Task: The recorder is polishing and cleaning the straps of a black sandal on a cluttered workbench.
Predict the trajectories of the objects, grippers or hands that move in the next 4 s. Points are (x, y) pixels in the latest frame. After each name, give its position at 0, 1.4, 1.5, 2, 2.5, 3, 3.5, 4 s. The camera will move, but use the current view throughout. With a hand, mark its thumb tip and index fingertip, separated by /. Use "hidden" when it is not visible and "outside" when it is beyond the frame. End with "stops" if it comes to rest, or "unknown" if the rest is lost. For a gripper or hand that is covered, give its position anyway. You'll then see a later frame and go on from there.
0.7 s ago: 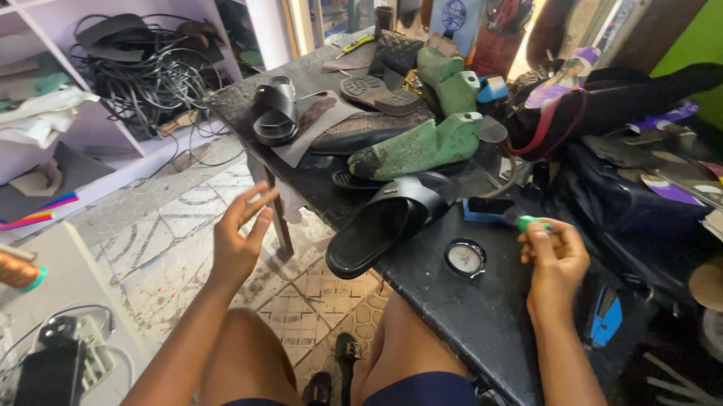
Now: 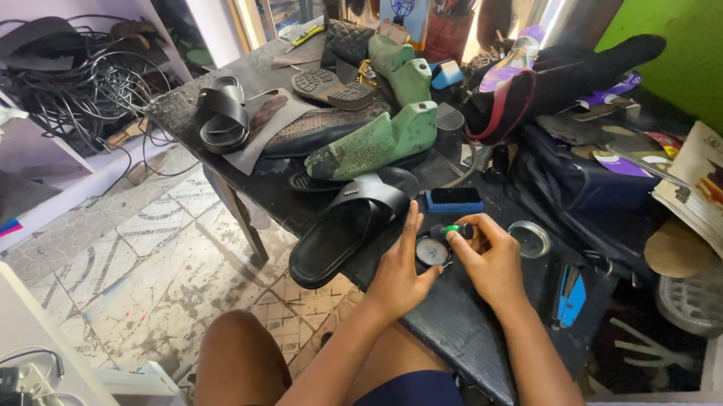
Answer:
black cross-strap sandal: (223, 114) (223, 114) (223, 114) (223, 114) (223, 114) (222, 113) (155, 157) (133, 247)
green-handled polish applicator brush: (452, 230) (436, 239) (441, 240) (484, 219) (501, 214) (482, 213) stops
left hand: (439, 269)/(408, 198) (437, 269)/(391, 194) (441, 270)/(391, 195) (432, 261)/(416, 210) (226, 114)/(213, 86) (235, 101)/(211, 86) (116, 152)/(117, 152) (63, 285)/(106, 224)
right hand: (453, 233)/(461, 226) (424, 241)/(438, 236) (426, 242)/(439, 236) (499, 213)/(492, 220) (517, 206)/(506, 232) (498, 205)/(483, 220) stops

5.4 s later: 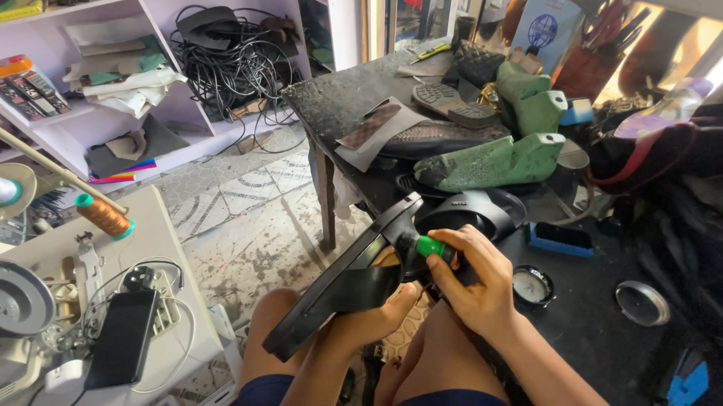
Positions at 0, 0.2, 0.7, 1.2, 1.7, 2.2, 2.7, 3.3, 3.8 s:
black cross-strap sandal: (345, 276) (353, 271) (351, 266) (347, 267) (357, 260) (364, 254) (361, 251) (361, 253) (359, 244)
green-handled polish applicator brush: (428, 247) (436, 237) (444, 247) (434, 249) (425, 240) (402, 254) (404, 281) (384, 300) (382, 302)
left hand: (415, 284)/(417, 249) (415, 283)/(415, 253) (412, 280)/(421, 243) (404, 281)/(412, 237) (357, 270)/(399, 216) (307, 246)/(389, 209) (301, 238)/(373, 199) (287, 234)/(350, 198) (291, 220)/(349, 188)
right hand: (431, 252)/(435, 228) (435, 251)/(442, 229) (444, 257)/(446, 239) (434, 260)/(438, 239) (421, 252)/(425, 235) (403, 262)/(407, 244) (409, 284)/(409, 269) (389, 303)/(393, 282) (384, 307)/(388, 284)

